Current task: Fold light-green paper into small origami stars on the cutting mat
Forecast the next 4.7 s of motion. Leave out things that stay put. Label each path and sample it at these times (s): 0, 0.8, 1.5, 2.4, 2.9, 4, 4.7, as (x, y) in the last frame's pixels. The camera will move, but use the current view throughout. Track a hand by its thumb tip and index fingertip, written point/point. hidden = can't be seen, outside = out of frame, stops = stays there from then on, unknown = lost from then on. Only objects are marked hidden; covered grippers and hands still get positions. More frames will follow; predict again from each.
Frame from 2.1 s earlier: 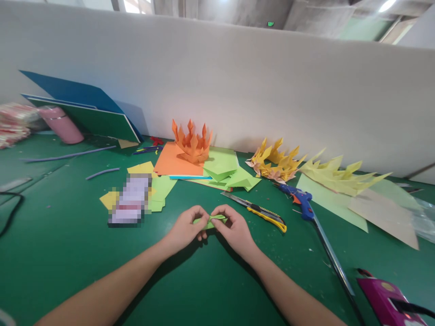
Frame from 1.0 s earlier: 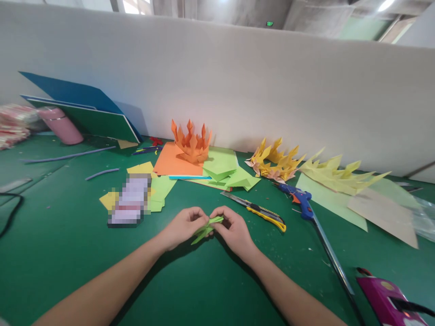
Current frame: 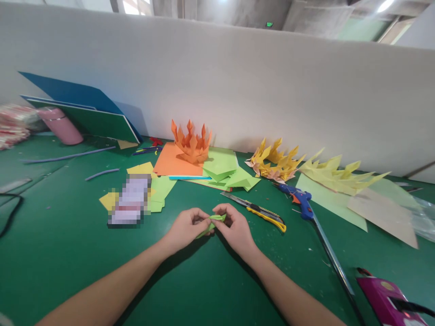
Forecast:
light-green origami star: (211, 223) (209, 217) (205, 216) (199, 206) (201, 205) (206, 210) (205, 217)
left hand: (215, 222)/(210, 223) (212, 215)/(204, 212) (211, 222)/(205, 210) (205, 207)/(202, 203) (204, 206)/(204, 203) (209, 205)/(206, 205) (211, 211)/(209, 211)
right hand: (213, 218)/(214, 212) (213, 222)/(209, 225) (212, 221)/(206, 223) (211, 222)/(206, 213) (209, 223)/(208, 208) (209, 227)/(200, 218) (212, 220)/(207, 218)

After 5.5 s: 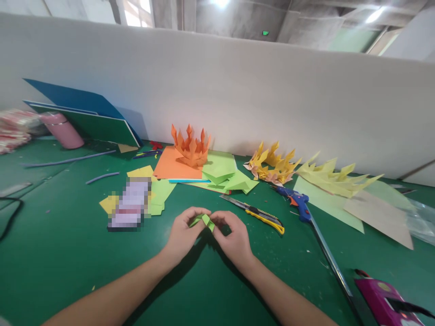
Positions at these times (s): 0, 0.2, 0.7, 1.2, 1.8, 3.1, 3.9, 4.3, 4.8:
left hand: (209, 219)/(209, 215) (207, 219)/(212, 214) (210, 219)/(212, 215) (214, 220)/(210, 217) (212, 222)/(209, 219) (218, 221)/(212, 217) (216, 220)/(206, 216) (212, 223)/(208, 217) (211, 224)/(208, 218)

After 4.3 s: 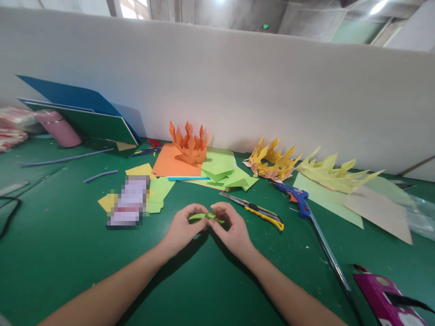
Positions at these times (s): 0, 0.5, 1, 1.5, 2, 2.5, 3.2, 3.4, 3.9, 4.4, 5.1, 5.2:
left hand: (211, 220)/(207, 215) (210, 222)/(207, 216) (208, 223)/(204, 207) (212, 218)/(202, 204) (212, 215)/(200, 205) (212, 216)/(200, 206) (213, 224)/(207, 212) stops
right hand: (211, 220)/(210, 210) (213, 221)/(209, 223) (209, 220)/(213, 219) (210, 219)/(219, 215) (209, 218)/(216, 216) (212, 218)/(209, 217) (213, 217)/(212, 222) stops

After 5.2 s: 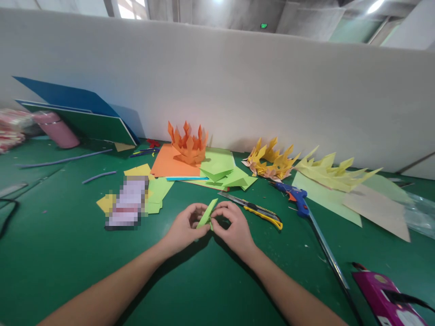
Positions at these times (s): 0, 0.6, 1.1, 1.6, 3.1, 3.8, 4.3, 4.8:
light-green origami star: (207, 215) (208, 219) (206, 220) (206, 224) (208, 229) (208, 226) (209, 224) (209, 222)
left hand: (213, 227)/(208, 212) (206, 219)/(208, 216) (202, 220)/(207, 224) (206, 226)/(205, 228) (204, 223)/(205, 228) (205, 222)/(202, 227) (204, 218)/(205, 225) (202, 221)/(207, 221)

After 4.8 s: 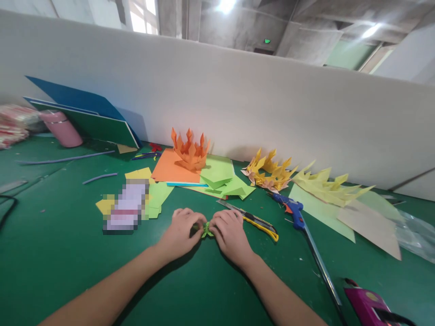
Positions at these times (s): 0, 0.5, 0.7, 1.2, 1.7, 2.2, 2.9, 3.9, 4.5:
light-green origami star: (207, 230) (206, 232) (207, 231) (207, 232) (206, 229) (178, 168) (177, 175) stops
light-green paper square: (232, 186) (232, 186) (232, 186) (232, 186) (232, 186) (232, 186) (233, 185) (201, 221) (204, 221)
left hand: (200, 228)/(205, 228) (196, 231)/(204, 226) (197, 231)/(204, 226) (203, 230)/(205, 231) (201, 224)/(200, 230) (176, 171)/(177, 174) (206, 217)/(209, 220) (205, 214)/(203, 213) (208, 226)/(212, 212)
right hand: (212, 225)/(211, 231) (213, 227)/(209, 231) (213, 227)/(209, 231) (211, 227)/(209, 232) (210, 225)/(207, 225) (219, 218)/(213, 215) (229, 194)/(230, 185) (215, 245)/(196, 230) (215, 226)/(210, 227)

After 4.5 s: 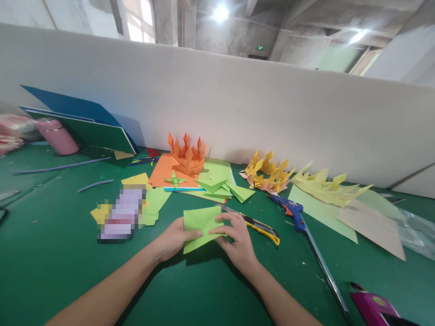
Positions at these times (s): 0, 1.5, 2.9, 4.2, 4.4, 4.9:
light-green paper square: (203, 227) (211, 232) (206, 231) stops
left hand: (207, 232)/(211, 218) (208, 229)/(208, 236) (202, 229)/(205, 229) (201, 236)/(203, 232) (200, 243)/(203, 228) (201, 235)/(203, 231)
right hand: (215, 231)/(209, 233) (217, 225)/(219, 216) (213, 229)/(207, 229) (207, 236)/(200, 238) stops

